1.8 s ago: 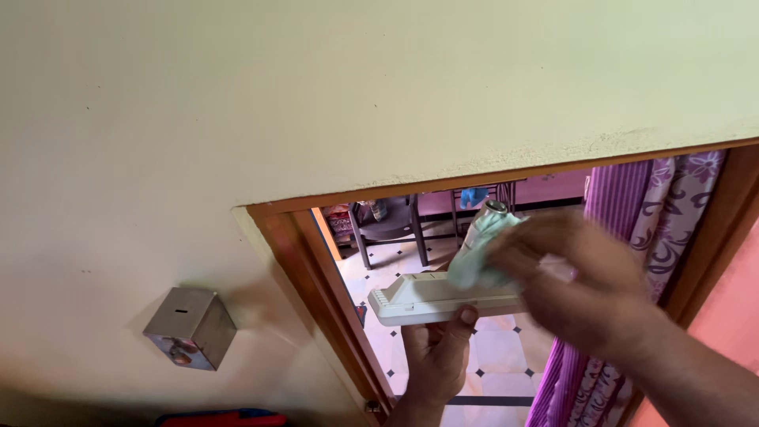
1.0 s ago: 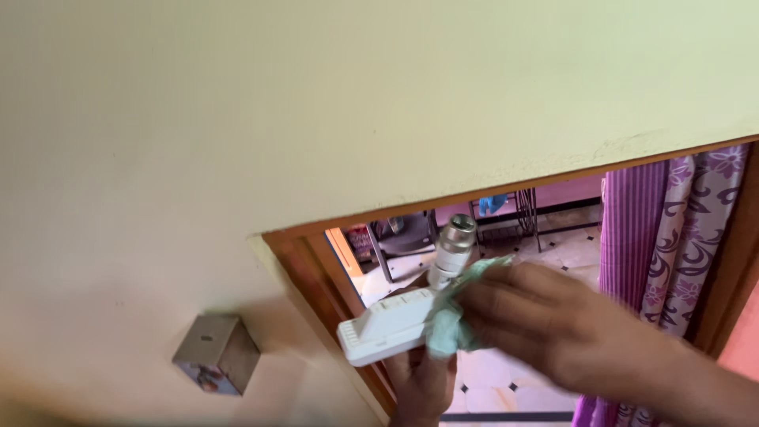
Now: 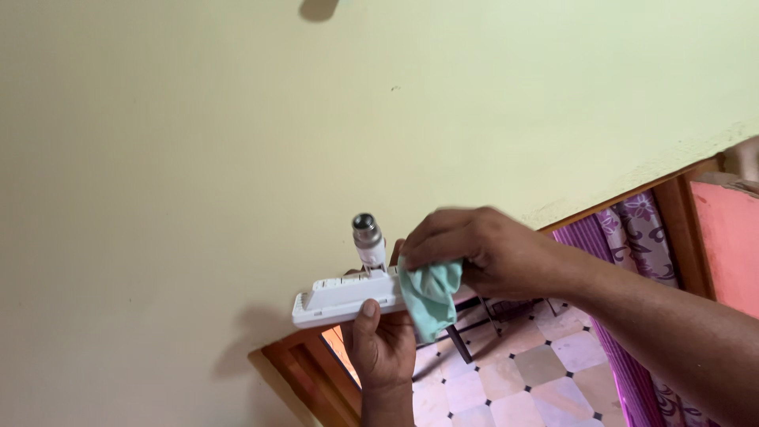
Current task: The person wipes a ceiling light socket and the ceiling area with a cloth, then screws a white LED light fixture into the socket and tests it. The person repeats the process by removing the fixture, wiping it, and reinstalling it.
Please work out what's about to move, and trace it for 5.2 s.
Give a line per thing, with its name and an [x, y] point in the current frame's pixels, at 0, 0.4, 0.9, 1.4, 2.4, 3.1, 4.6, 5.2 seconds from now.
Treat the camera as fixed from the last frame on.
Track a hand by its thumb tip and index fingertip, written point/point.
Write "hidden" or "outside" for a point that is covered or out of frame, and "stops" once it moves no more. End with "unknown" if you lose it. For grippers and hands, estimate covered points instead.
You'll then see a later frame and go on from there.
white T-shaped LED light: [379, 292] [373, 275] [405, 272] [402, 283] [380, 311] [373, 329] [395, 318] [427, 326]
mint green cloth: [429, 294] [423, 314] [390, 211] [363, 244] [400, 330] [387, 332] [425, 329] [401, 279]
left hand: [367, 289]/[351, 257] [342, 287]/[360, 248] [370, 270]/[385, 236] [368, 280]/[379, 249] [352, 293]/[381, 258] [342, 314]/[382, 282] [357, 310]/[392, 274] [377, 323]/[413, 298]
right hand: [455, 275]/[417, 260] [432, 300]/[393, 289] [399, 230]/[361, 211] [399, 229]/[362, 218] [418, 326]/[389, 309] [415, 382]/[397, 365] [454, 353]/[438, 335] [414, 280]/[390, 267]

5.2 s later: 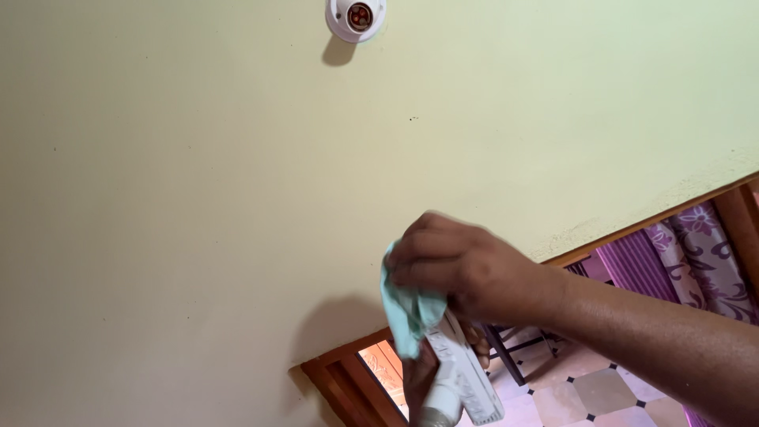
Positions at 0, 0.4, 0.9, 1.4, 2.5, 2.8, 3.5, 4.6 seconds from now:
white T-shaped LED light: [448, 346] [436, 339] [446, 352] [432, 336] [385, 304] [432, 318] [422, 322] [516, 333]
mint green cloth: [410, 304] [452, 305] [420, 337] [409, 303] [489, 339] [472, 352] [578, 393] hidden
left hand: [399, 342]/[435, 318] [422, 344]/[431, 317] [441, 345]/[433, 316] [413, 330]/[415, 297] [353, 306]/[373, 275] [391, 317]/[419, 280] [384, 310]/[408, 282] [481, 309]/[508, 287]
right hand: [423, 304]/[398, 293] [452, 302]/[416, 284] [439, 322]/[411, 307] [432, 334]/[417, 323] [481, 353]/[467, 320] [455, 344]/[449, 318] [567, 378]/[553, 382] [556, 375]/[530, 352]

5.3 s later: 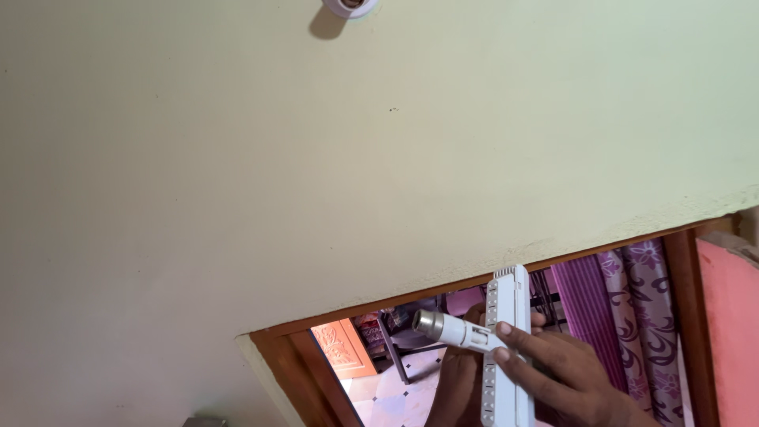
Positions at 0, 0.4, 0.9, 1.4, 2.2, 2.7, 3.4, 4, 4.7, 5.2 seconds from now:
white T-shaped LED light: [508, 351] [564, 300] [537, 323] [519, 340] [545, 321] [527, 323] [487, 345] [508, 351] [488, 334] [452, 344]
mint green cloth: hidden [559, 371] [554, 390] [523, 397] [526, 382] [519, 388] [547, 350] [503, 315] [565, 311] [527, 346]
left hand: [482, 319]/[510, 313] [466, 318]/[478, 327] [479, 310]/[470, 276] [459, 309]/[462, 294] [395, 292]/[409, 274] [430, 345]/[424, 304] [449, 370]/[448, 345] [467, 376]/[462, 354] [451, 351]/[443, 329] [427, 349]/[421, 331]
right hand: [509, 371]/[503, 346] [562, 324]/[559, 305] [555, 339]/[547, 320] [515, 365]/[533, 324] [524, 346]/[534, 318] [513, 346]/[517, 325] [577, 298]/[550, 290] [532, 361]/[521, 330] [536, 341]/[548, 280] [499, 358]/[502, 318]

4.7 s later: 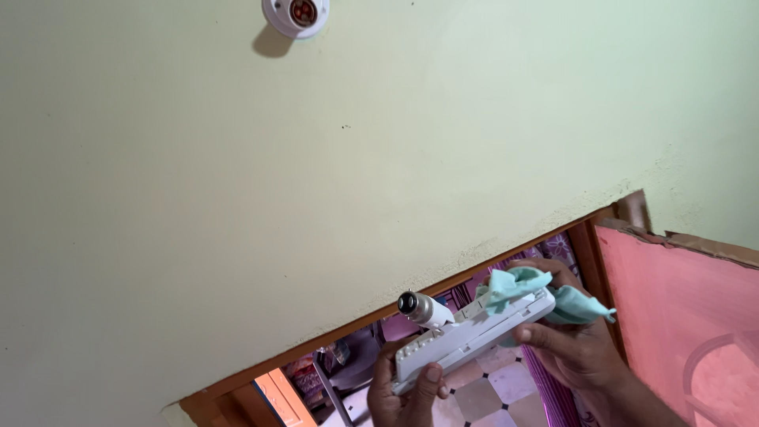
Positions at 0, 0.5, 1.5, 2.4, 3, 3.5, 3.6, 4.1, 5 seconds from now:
white T-shaped LED light: [470, 334] [435, 353] [441, 401] [440, 420] outside outside outside [421, 414] [363, 297]
mint green cloth: [540, 295] [508, 337] [484, 373] [450, 361] [442, 350] [438, 364] [438, 376] [451, 386] [488, 343]
left hand: [433, 361]/[419, 342] [410, 364]/[397, 348] [400, 395]/[406, 358] [403, 406]/[433, 382] [422, 407]/[435, 389] [403, 413]/[432, 392] [397, 415]/[426, 391] [385, 392]/[417, 364] [329, 283]/[347, 259]
right hand: [522, 328]/[517, 271] [487, 354]/[479, 316] [477, 376]/[460, 358] [436, 380]/[422, 348] [450, 369]/[434, 344] [446, 382]/[432, 353] [448, 394]/[437, 365] [440, 393]/[432, 372] [481, 343]/[477, 299]

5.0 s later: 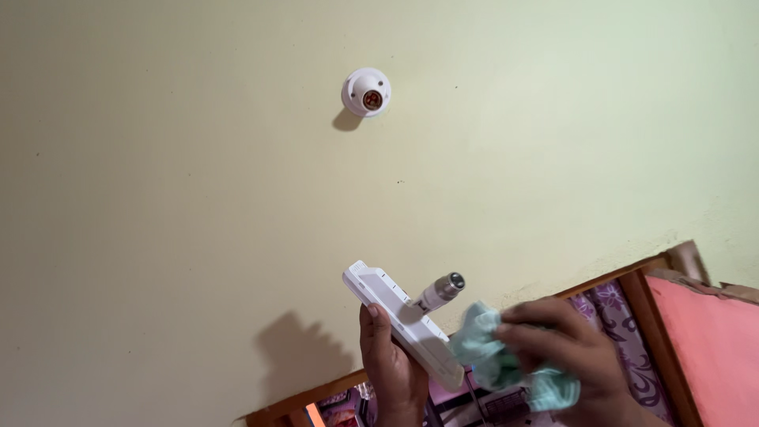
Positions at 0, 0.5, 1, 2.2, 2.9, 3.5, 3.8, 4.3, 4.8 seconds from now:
white T-shaped LED light: [403, 321] [420, 321] [367, 296] [465, 287] [496, 251] [427, 110] [401, 119] [385, 125] [382, 110]
mint green cloth: [504, 358] [419, 329] [404, 327] [528, 324] [506, 320] [462, 155] [433, 145] [417, 152] [411, 142]
left hand: [376, 307]/[391, 290] [405, 322]/[398, 295] [338, 298]/[335, 279] [412, 322]/[409, 297] [453, 313]/[444, 285] [350, 250]/[337, 240] [350, 256]/[335, 242] [348, 260]/[334, 246] [344, 260]/[328, 247]
right hand: [499, 359]/[494, 320] [425, 340]/[407, 302] [427, 343]/[410, 315] [498, 288]/[510, 253] [485, 282]/[486, 253] [437, 136]/[431, 95] [421, 127]/[397, 101] [401, 130]/[379, 105] [401, 126]/[378, 102]

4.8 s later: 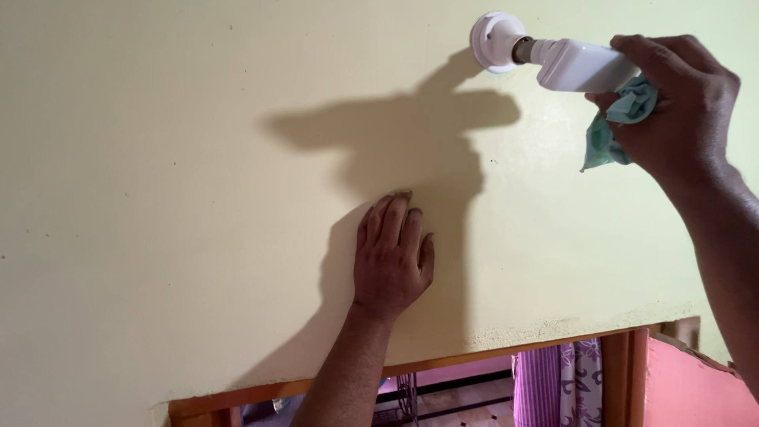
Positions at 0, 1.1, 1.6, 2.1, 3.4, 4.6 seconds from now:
white T-shaped LED light: [599, 68] [565, 72] [586, 71] [573, 75] [561, 91] [588, 92]
mint green cloth: [617, 121] [580, 134] [586, 127] [585, 138] [562, 158] [598, 167]
left hand: [427, 236]/[416, 212] [429, 236]/[416, 211] [429, 236]/[417, 210] [430, 235]/[419, 212] [439, 233]/[427, 210] [443, 242]/[430, 212]
right hand: [601, 98]/[619, 52] [579, 108]/[595, 62] [572, 107]/[600, 75] [562, 115]/[599, 67] [585, 125]/[604, 66] [602, 145]/[634, 73]

